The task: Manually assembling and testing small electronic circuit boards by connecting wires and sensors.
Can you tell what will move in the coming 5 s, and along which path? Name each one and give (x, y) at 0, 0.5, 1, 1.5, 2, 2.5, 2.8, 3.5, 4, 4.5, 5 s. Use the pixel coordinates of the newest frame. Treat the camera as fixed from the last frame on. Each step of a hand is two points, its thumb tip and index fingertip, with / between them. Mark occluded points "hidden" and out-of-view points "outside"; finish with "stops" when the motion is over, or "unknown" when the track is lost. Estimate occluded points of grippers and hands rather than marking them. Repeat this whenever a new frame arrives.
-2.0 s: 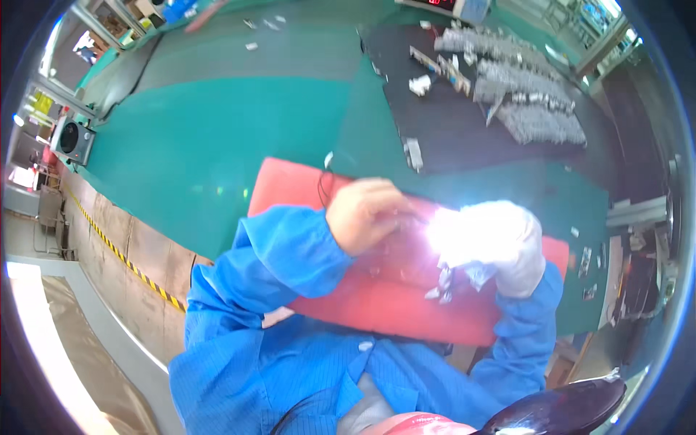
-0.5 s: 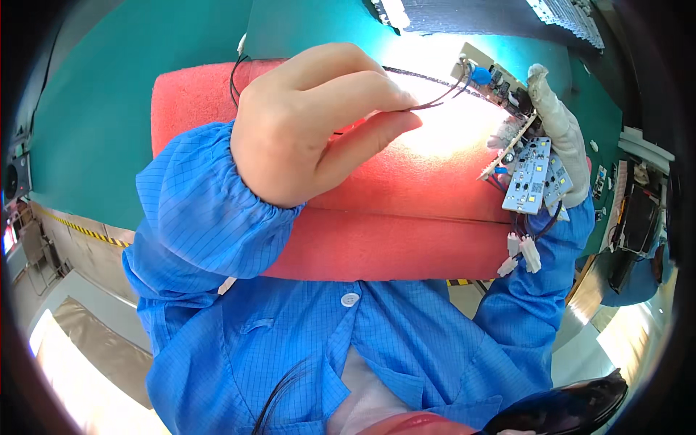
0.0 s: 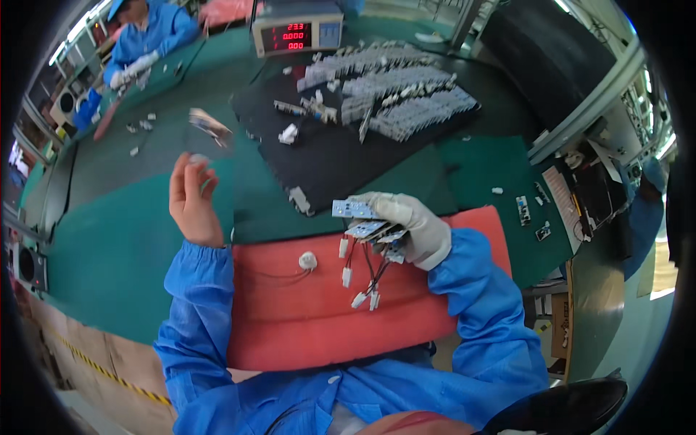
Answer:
bunch of wired LED circuit boards: (378, 234) (369, 263) (364, 260) (385, 254) (391, 246) (401, 259) (414, 243) (408, 239) (391, 214) (376, 239) (386, 244)
small wired LED circuit board: (211, 127) (159, 103) stops
small wired LED circuit board: (353, 209) (320, 221) (327, 216) (348, 219) (354, 215) (371, 230) (363, 219) (365, 208) (298, 175) (131, 145) (131, 145)
left hand: (203, 169)/(210, 164) (313, 228)/(319, 225) (310, 224)/(315, 223) (321, 236)/(325, 226) (320, 235)/(322, 225) (317, 250)/(315, 240) (320, 252)/(313, 241) (310, 248)/(307, 237) (247, 192)/(254, 199) (343, 246)/(343, 234) (318, 235)/(319, 223)
right hand: (379, 201)/(351, 211) (360, 230)/(337, 232) (361, 242)/(347, 240) (372, 227)/(365, 221) (389, 210)/(379, 203) (388, 244)/(383, 212) (399, 224)/(378, 198) (387, 184)/(385, 206) (397, 172)/(375, 195) (378, 204)/(356, 198) (382, 208)/(359, 216)

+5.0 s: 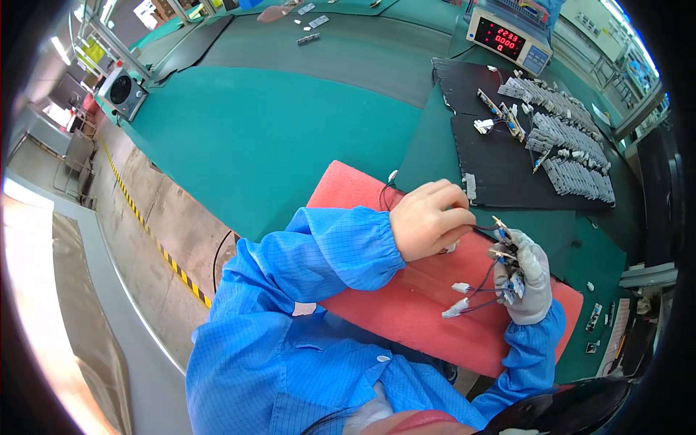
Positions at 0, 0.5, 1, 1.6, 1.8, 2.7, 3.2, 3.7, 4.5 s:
bunch of wired LED circuit boards: (510, 272) (497, 289) (515, 300) (521, 281) (521, 280) (518, 277) (519, 275) (522, 280) (505, 271)
small wired LED circuit board: (503, 232) (482, 233) (486, 250) (495, 241) (497, 238) (486, 225) (488, 230) (498, 237) (368, 30)
left hand: (464, 229)/(473, 220) (451, 227)/(461, 223) (439, 231)/(450, 227) (449, 238)/(456, 231) (447, 241)/(458, 232) (450, 237)/(454, 232) (450, 236)/(457, 229) (448, 244)/(458, 237) (458, 247)/(473, 237)
right hand: (529, 241)/(501, 234) (505, 265)/(490, 245) (520, 283)/(514, 245) (517, 260)/(518, 235) (520, 251)/(511, 238) (522, 245)/(507, 242) (518, 243)/(513, 233) (528, 234)/(514, 248) (523, 247)/(508, 220)

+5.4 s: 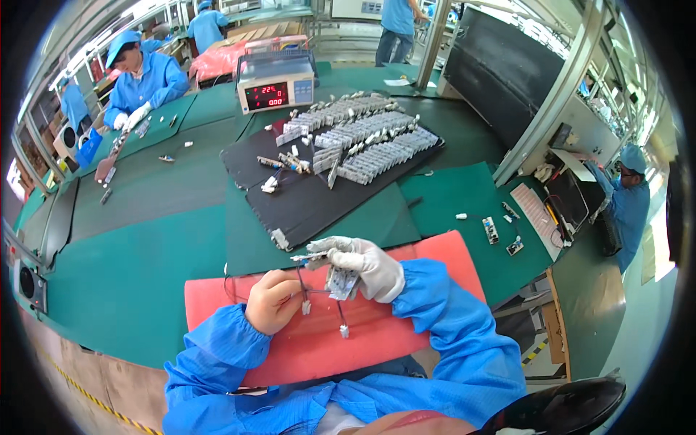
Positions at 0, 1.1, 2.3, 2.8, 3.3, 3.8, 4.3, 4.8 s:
bunch of wired LED circuit boards: (341, 283) (361, 282) (370, 273) (369, 273) (344, 253) (364, 273) (375, 289) (373, 273)
small wired LED circuit board: (311, 258) (318, 243) (303, 259) (299, 253) (256, 213) (157, 183) hidden hidden
small wired LED circuit board: hidden hidden hidden hidden hidden (324, 236) (325, 274) (322, 256)
left hand: (298, 297)/(304, 289) (291, 274)/(295, 268) (288, 285)/(285, 278) (290, 288)/(287, 277) (227, 231)/(230, 229) (291, 274)/(293, 268) (283, 290)/(284, 282) (277, 283)/(281, 275)
right hand: (333, 255)/(312, 249) (344, 258)/(325, 245) (339, 236)/(349, 263) (341, 230)/(349, 261) (350, 222)/(335, 238) (344, 230)/(324, 232) (356, 262)/(344, 236) (341, 240)/(337, 244)

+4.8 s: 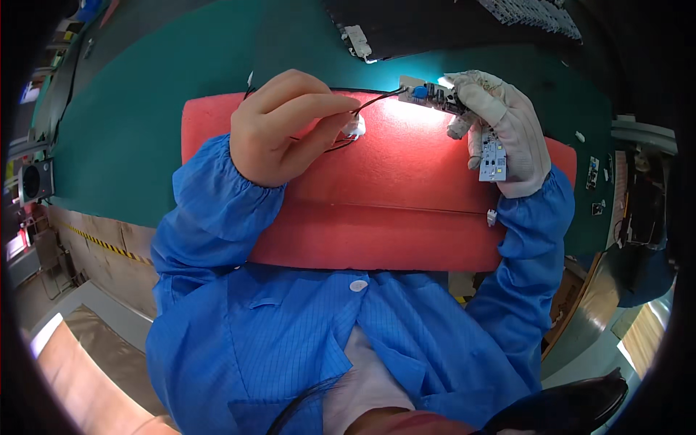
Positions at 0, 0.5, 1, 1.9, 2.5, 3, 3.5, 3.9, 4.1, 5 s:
bunch of wired LED circuit boards: (493, 157) (487, 150) (469, 78) (441, 90) (435, 102) (430, 87) (305, 1) hidden hidden hidden
small wired LED circuit board: (431, 95) (429, 81) outside hidden hidden hidden hidden hidden hidden hidden
small bunch of wired LED circuit boards: outside outside outside outside outside outside outside outside outside (487, 107)
left hand: (336, 116)/(350, 105) (349, 132)/(352, 106) (210, 4)/outside (356, 117)/(341, 112) (363, 117)/(350, 102) (342, 112)/(333, 96) outside outside outside (383, 53)/(393, 39)
right hand: (469, 83)/(450, 83) (471, 85)/(453, 77) (504, 72)/(469, 41) (455, 119)/(443, 77) (471, 93)/(452, 87) (467, 76)/(449, 82) (474, 74)/(441, 95) (467, 79)/(432, 89) (464, 78)/(429, 90) (480, 44)/(430, 73)

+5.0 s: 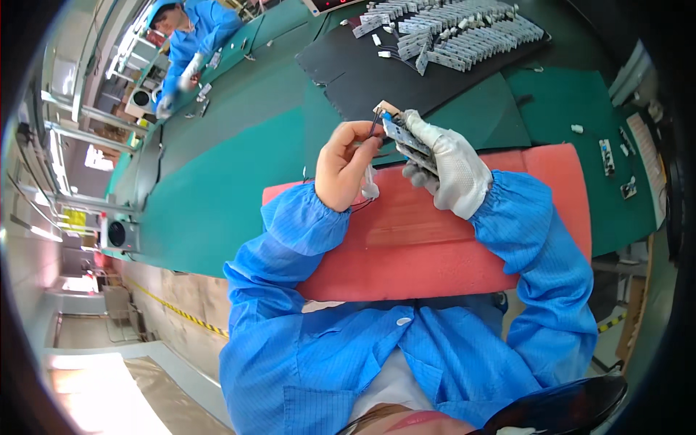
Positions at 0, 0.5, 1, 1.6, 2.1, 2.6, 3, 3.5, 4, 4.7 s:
small bunch of wired LED circuit boards: (413, 149) (407, 178) (420, 195) (458, 173) (457, 178) (427, 161) (417, 168) (426, 184) (460, 193) (452, 184)
small wired LED circuit board: (393, 117) (364, 138) (352, 166) (353, 158) (353, 156) (326, 154) (228, 122) (228, 122) (228, 122) hidden
small wired LED circuit board: hidden hidden hidden hidden hidden hidden (339, 157) (311, 151) (330, 149) (318, 166)
left hand: (372, 140)/(377, 128) (361, 183)/(357, 178) (371, 194)/(359, 188) (372, 193)/(362, 185) (369, 191)/(362, 184) (357, 174)/(353, 174) (314, 122)/(312, 110) (369, 176)/(373, 171) (369, 195)/(365, 185) (367, 192)/(362, 183)
right hand: (416, 108)/(401, 142) (401, 146)/(391, 162) (421, 167)/(422, 151) (432, 121)/(441, 172) (434, 130)/(437, 164) (425, 118)/(417, 138) (424, 123)/(406, 136) (413, 152)/(409, 156) (453, 171)/(428, 152) (446, 157)/(418, 130)

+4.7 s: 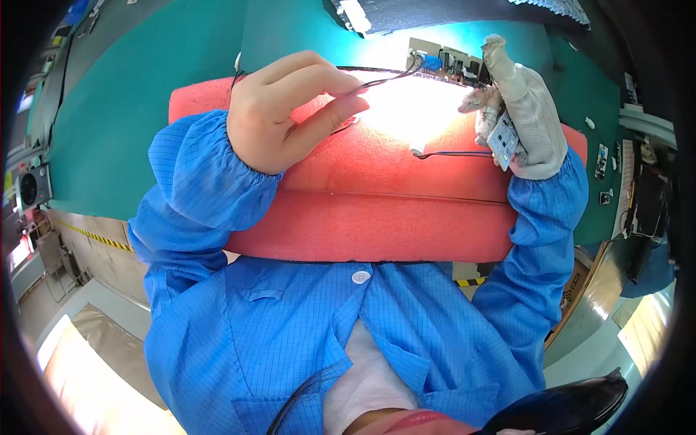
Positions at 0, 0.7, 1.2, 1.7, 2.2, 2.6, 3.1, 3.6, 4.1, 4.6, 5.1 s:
small bunch of wired LED circuit boards: (502, 140) (489, 104) (448, 101) (436, 84) (452, 97) (436, 103) (439, 78) (436, 71) outside outside outside
small wired LED circuit board: (447, 63) outside hidden hidden hidden hidden hidden hidden hidden hidden hidden
left hand: (355, 104)/(351, 88) (273, 18)/(278, 16) (383, 126)/(395, 110) (355, 81)/(349, 65) (373, 107)/(357, 95) (364, 101)/(367, 83) (368, 110)/(368, 84) (359, 107)/(366, 86) outside unknown
right hand: (486, 91)/(477, 44) (520, 34)/(448, 45) (500, 142)/(480, 113) (467, 129)/(432, 80) (467, 140)/(477, 75) (500, 100)/(491, 66) (479, 62)/(456, 67) (481, 54)/(464, 68) (493, 55)/(453, 67) (463, 51)/(438, 67) (465, 50)/(441, 64)

